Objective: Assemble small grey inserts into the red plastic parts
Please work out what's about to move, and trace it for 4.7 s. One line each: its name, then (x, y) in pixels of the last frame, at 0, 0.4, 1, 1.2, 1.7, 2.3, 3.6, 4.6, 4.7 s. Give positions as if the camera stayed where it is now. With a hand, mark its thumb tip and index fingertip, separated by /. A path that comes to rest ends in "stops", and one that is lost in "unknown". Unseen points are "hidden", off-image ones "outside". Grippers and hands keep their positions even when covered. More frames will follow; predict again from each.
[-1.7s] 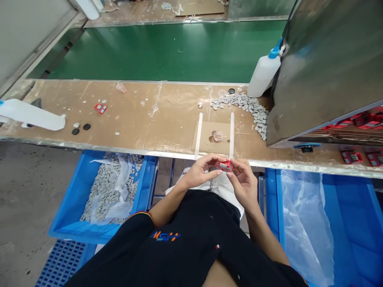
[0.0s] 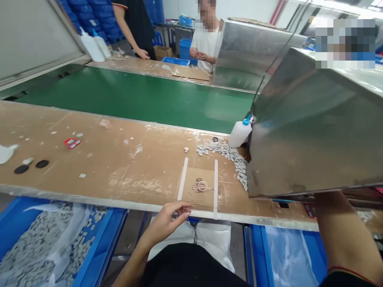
red plastic toy car body: hidden (301, 225) (204, 211) (198, 208) (194, 199) (195, 201) stops
thin glue applicator stick: (208, 189) (208, 189) (208, 189) (208, 189) (206, 186) (205, 196) (207, 187) stops
left hand: (188, 211)/(192, 208) (204, 230)/(210, 225) (209, 231)/(210, 203) (203, 214)/(204, 197) (196, 204)/(198, 197) (195, 203)/(199, 197) (194, 204)/(197, 199) (193, 207)/(196, 201) (193, 207)/(196, 201)

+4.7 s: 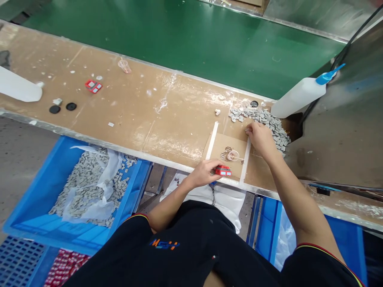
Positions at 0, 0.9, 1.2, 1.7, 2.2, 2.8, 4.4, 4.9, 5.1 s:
red plastic toy car body: (223, 171) (223, 174) (221, 174) (229, 176) (233, 178) (228, 175) hidden hidden hidden
red plastic toy car body: hidden hidden hidden hidden hidden hidden outside (243, 196) (229, 177)
small grey insert: (246, 132) (228, 171) hidden hidden hidden hidden hidden hidden hidden
left hand: (221, 174)/(226, 170) (220, 175)/(227, 171) (219, 175)/(224, 172) (227, 180)/(230, 177) (232, 183)/(235, 178) (227, 179)/(234, 172) (236, 190)/(240, 189) (243, 206)/(251, 192) (235, 187)/(237, 174)
right hand: (247, 131)/(243, 130) (229, 170)/(228, 174) (228, 177)/(222, 176) (228, 181)/(230, 169) (232, 184)/(233, 175) (232, 177)/(232, 181) outside/(365, 207) (251, 180)/(240, 175) (252, 169)/(251, 163)

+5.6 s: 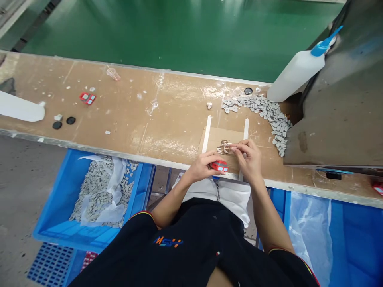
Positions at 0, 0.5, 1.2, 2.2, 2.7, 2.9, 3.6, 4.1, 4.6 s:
red plastic toy car body: (219, 167) (220, 163) (220, 164) (219, 167) (219, 170) (220, 170) (217, 166) (227, 172) (228, 170)
thin glue applicator stick: (233, 147) (230, 159) (238, 151) (235, 145) stops
small grey insert: hidden hidden hidden (254, 125) (225, 165) (225, 166) hidden hidden hidden
left hand: (228, 174)/(226, 164) (228, 169)/(225, 161) (227, 169)/(225, 161) (221, 171)/(227, 155) (223, 174)/(229, 161) (223, 177)/(225, 166) (222, 170)/(222, 165) (225, 174)/(224, 174) (228, 177)/(231, 167)
right hand: (234, 146)/(228, 147) (237, 160)/(231, 160) (244, 151)/(239, 152) (255, 125)/(251, 125) (227, 165)/(225, 166) (226, 166)/(223, 167) (224, 172)/(220, 164) (226, 177)/(227, 167) (232, 176)/(230, 171)

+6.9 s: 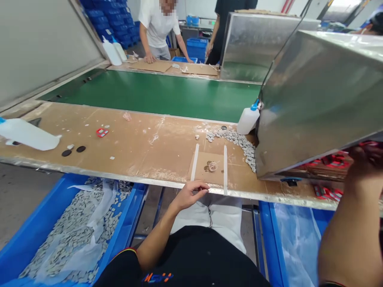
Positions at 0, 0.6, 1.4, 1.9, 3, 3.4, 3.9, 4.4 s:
red plastic toy car body: hidden (219, 194) (205, 178) (206, 179) stops
thin glue applicator stick: (217, 164) (217, 164) (217, 164) (218, 166) (212, 175) (216, 165) (217, 168) (217, 168)
left hand: (208, 192)/(210, 194) (223, 202)/(225, 191) (208, 181)/(210, 176) (211, 182)/(210, 178) (210, 183)/(211, 177) (211, 184)/(210, 179) (210, 187)/(210, 181) (209, 186)/(212, 174)
right hand: (360, 156)/(353, 159) (227, 192)/(227, 190) (215, 163)/(214, 161) (219, 162)/(218, 163) (215, 173)/(213, 175) (218, 164)/(216, 167) (230, 141)/(228, 144) (232, 146)/(230, 148)

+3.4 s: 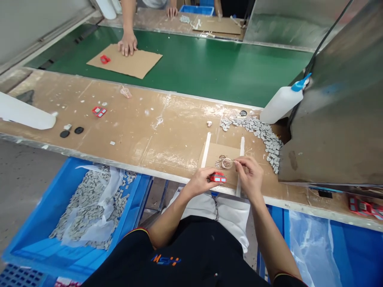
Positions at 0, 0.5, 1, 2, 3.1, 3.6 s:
red plastic toy car body: (218, 178) (218, 180) (219, 179) (220, 185) (227, 186) (225, 184)
left hand: (223, 183)/(222, 176) (222, 186)/(222, 179) (221, 185)/(225, 170) (221, 191)/(223, 181) (223, 188)/(224, 190) (224, 191)/(228, 180)
right hand: (236, 162)/(232, 164) (250, 131)/(247, 133) (253, 137)/(250, 140) (223, 181)/(224, 183) (224, 191)/(225, 180) (229, 190)/(229, 183)

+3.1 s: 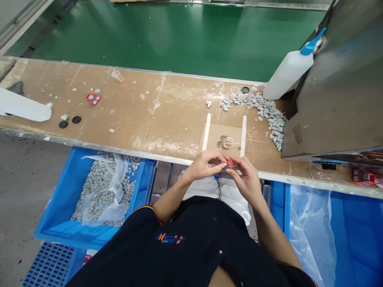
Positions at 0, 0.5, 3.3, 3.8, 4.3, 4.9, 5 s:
red plastic toy car body: hidden hidden hidden hidden hidden (224, 204) (223, 190)
left hand: (225, 166)/(226, 166) (227, 168)/(230, 158) (226, 163)/(225, 161) (225, 164)/(225, 162) (233, 176)/(233, 175) (225, 214)/(235, 200) (225, 197)/(231, 186)

